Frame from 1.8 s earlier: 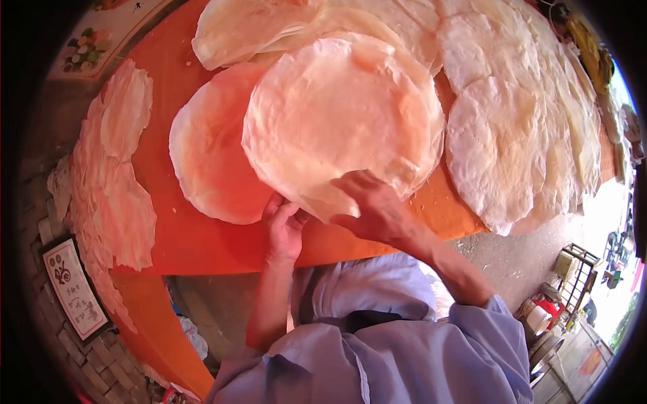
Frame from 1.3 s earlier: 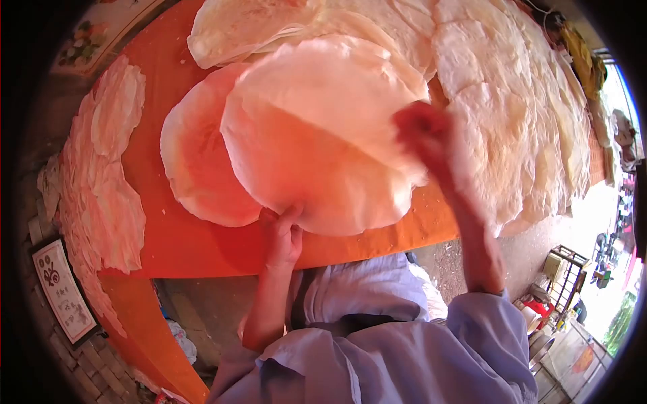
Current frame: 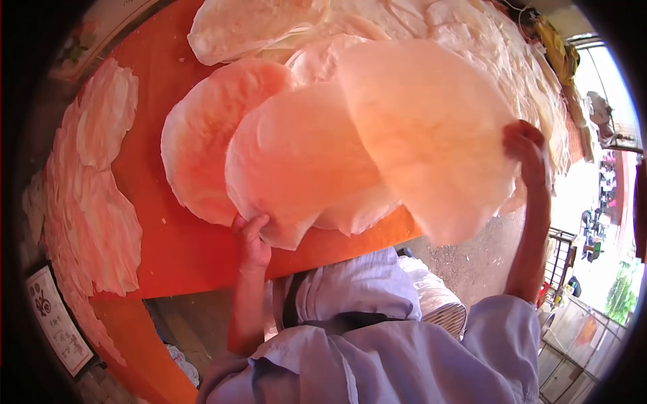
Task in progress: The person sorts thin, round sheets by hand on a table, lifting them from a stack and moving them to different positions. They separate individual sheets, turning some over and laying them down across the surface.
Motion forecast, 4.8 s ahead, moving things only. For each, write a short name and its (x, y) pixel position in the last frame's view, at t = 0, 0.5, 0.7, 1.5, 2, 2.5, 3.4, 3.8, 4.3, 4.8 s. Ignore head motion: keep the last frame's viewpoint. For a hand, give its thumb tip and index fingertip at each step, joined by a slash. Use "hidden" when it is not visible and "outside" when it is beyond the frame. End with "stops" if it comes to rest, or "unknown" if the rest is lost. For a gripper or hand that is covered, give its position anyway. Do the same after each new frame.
thin round pale sheet: (430, 136) (460, 125) (460, 125) (460, 125) (460, 125) hidden hidden hidden hidden hidden
thin round pale sheet: (298, 162) (325, 153) (371, 137) (478, 59) (465, 50) hidden hidden hidden hidden hidden
thin round pale sheet: (323, 63) (323, 63) (323, 63) (323, 63) (356, 91) (351, 7) (501, 66) (501, 66) (501, 66) hidden
thin round pale sheet: hidden hidden hidden hidden hidden hidden (367, 65) (365, 9) (475, 79) (462, 130)
pinkish round sheets: (207, 136) (207, 136) (207, 136) (207, 136) (207, 136) (207, 136) (276, 147) (262, 177) stops
left hand: (264, 214)/(261, 193) (333, 214)/(330, 195) (398, 213)/(386, 164) (285, 191)/(272, 172) (273, 208)/(270, 204) (275, 216)/(268, 209) (196, 219)/(216, 186) (209, 238)/(220, 223) (214, 241)/(218, 228) (216, 246)/(217, 234)
right hand: (512, 132)/(508, 133) (366, 181)/(361, 145) (382, 140)/(374, 115) (456, 61)/(463, 40) (352, 45)/(361, 37) outside (396, 102)/(384, 64) outside (541, 126)/(537, 119) (501, 155)/(519, 149)

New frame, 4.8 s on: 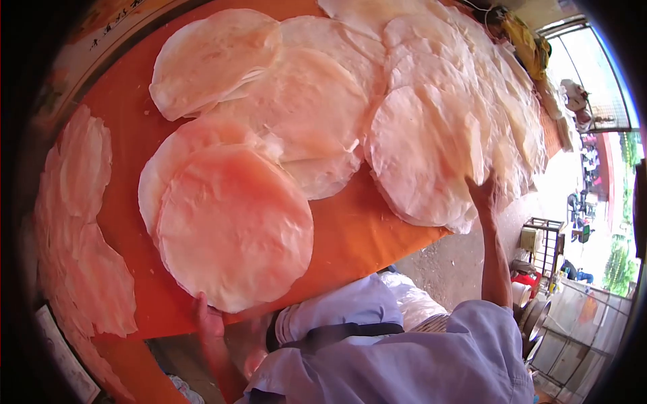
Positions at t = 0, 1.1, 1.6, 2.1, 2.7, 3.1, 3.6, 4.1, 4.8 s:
pinkish round sheets: (235, 227) (218, 245) stops
thin round pale sheet: hidden (412, 47) (307, 176) (376, 130) outside (302, 10) stops
thin round pale sheet: hidden hidden hidden (291, 205) (286, 206) (308, 177) (427, 99) (462, 156) (462, 156)
thin round pale sheet: (303, 121) (303, 121) (303, 121) (303, 121) (303, 121) (303, 121) (303, 121) (303, 121) (326, 128)
left hand: (202, 294)/(201, 282) (219, 224)/(220, 213) (254, 211)/(265, 208) (231, 239)/(232, 230) (220, 238)/(213, 219) (339, 197)/(339, 167) (340, 175)/(333, 156) (331, 184)/(335, 178) (352, 201)/(353, 190)
right hand: (468, 175)/(487, 166) outside (278, 228)/(289, 231) (426, 82)/(412, 82) outside (313, 141)/(307, 142) (501, 122)/(496, 110) (499, 209)/(500, 208) (382, 131)/(364, 139)

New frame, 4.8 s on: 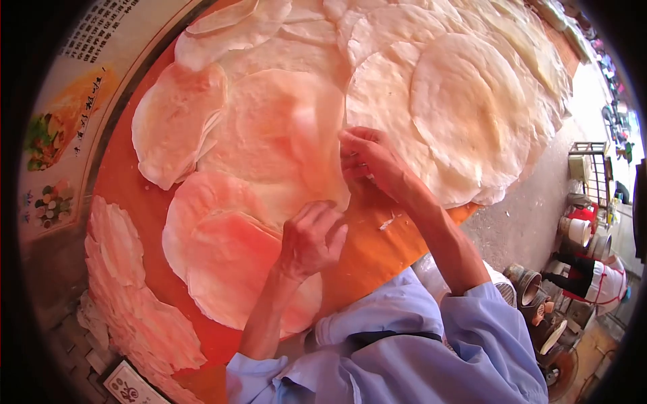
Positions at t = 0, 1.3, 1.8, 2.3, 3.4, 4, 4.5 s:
thin round pale sheet: (298, 141) (305, 129) (288, 138) (311, 144) (556, 65) (592, 49) (560, 64)
thin round pale sheet: hidden (180, 172) hidden hidden (266, 205) (488, 113) (527, 90)
left hand: (337, 222)/(333, 210) (149, 160)/(176, 144) (306, 197)/(296, 181) (327, 212)/(318, 200) (236, 272)/(201, 244) (554, 76)/(517, 45) (579, 67)/(552, 36)
right hand: (344, 130)/(336, 142) (374, 107)/(361, 130) (310, 177)/(310, 161) (325, 189)/(326, 170) (604, 90)/(599, 84) unknown

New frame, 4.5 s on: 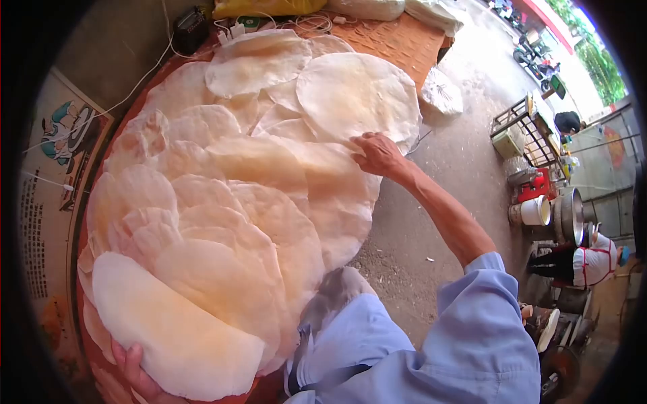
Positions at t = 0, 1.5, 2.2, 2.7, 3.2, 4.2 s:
thin round pale sheet: (177, 333) (350, 53) (377, 53) stops
thin round pale sheet: hidden hidden hidden (133, 330) (133, 330) (96, 339)
left hand: (134, 350)/(117, 316) (316, 85)/(305, 93) (307, 175)/(289, 159) (326, 211)/(311, 196) (168, 389)/(159, 389) (79, 358)/(76, 355)
right hand: (355, 154)/(357, 150) (389, 26)/(388, 23) (359, 66)/(352, 57) (312, 166)/(291, 151) (279, 205)/(275, 192) (221, 308)/(214, 299)

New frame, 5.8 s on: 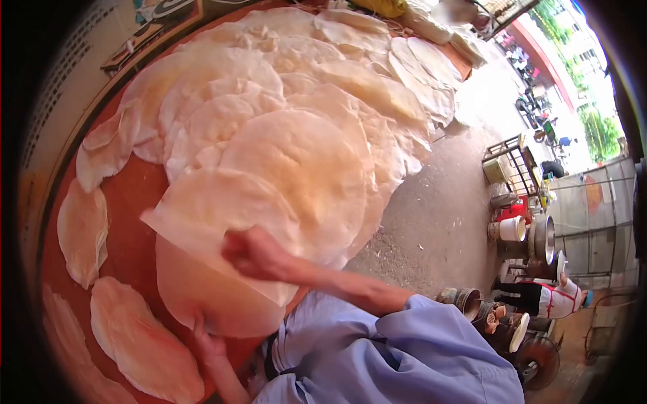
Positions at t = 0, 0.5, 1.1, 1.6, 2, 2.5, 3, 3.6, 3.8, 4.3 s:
thin round pale sheet: (106, 146) (106, 146) (106, 146) (106, 146) (106, 146) (106, 146) (106, 146) (110, 149) (114, 144) (134, 134)
thin round pale sheet: (227, 217) (374, 92) (388, 98) (382, 106) (382, 106) (382, 106) hidden hidden hidden hidden
thin round pale sheet: (217, 293) (218, 269) (132, 256) (199, 243) (153, 264) (224, 250) stops
left hand: (197, 312)/(200, 299) (193, 310)/(191, 302) (68, 230)/(66, 222) (186, 305)/(180, 296) (132, 335)/(133, 309) (192, 328)/(184, 318) outside/(95, 376) (96, 340)/(98, 316) (113, 334)/(121, 318) (113, 312)/(123, 304)
right hand: (228, 252)/(234, 254) (422, 73)/(423, 77) (393, 105)/(397, 98) (273, 256)/(258, 227) (128, 295)/(135, 294) (258, 210)/(258, 177) (146, 204)/(141, 191) (117, 127)/(112, 120) (115, 118)/(114, 103) (148, 79)/(144, 64)

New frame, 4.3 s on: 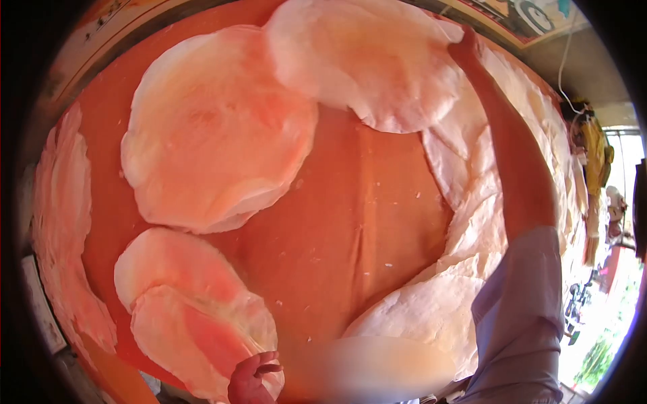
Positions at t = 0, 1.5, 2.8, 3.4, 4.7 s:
thin round pale sheet: (364, 61) (344, 56) (344, 56) (344, 56) hidden
thin round pale sheet: (217, 129) (211, 306) (441, 268) hidden hidden
thin round pale sheet: hidden hidden (240, 332) (315, 304) hidden
thin round pale sheet: hidden hidden hidden (238, 309) (350, 196)
left hand: (256, 387)/(258, 353) (170, 378)/(179, 358) (196, 385)/(191, 361) (187, 381)/(185, 362) (182, 378)/(176, 362)
right hand: (451, 40)/(463, 23) outside (494, 285)/(539, 260) (411, 283)/(410, 264) (439, 170)/(465, 138)

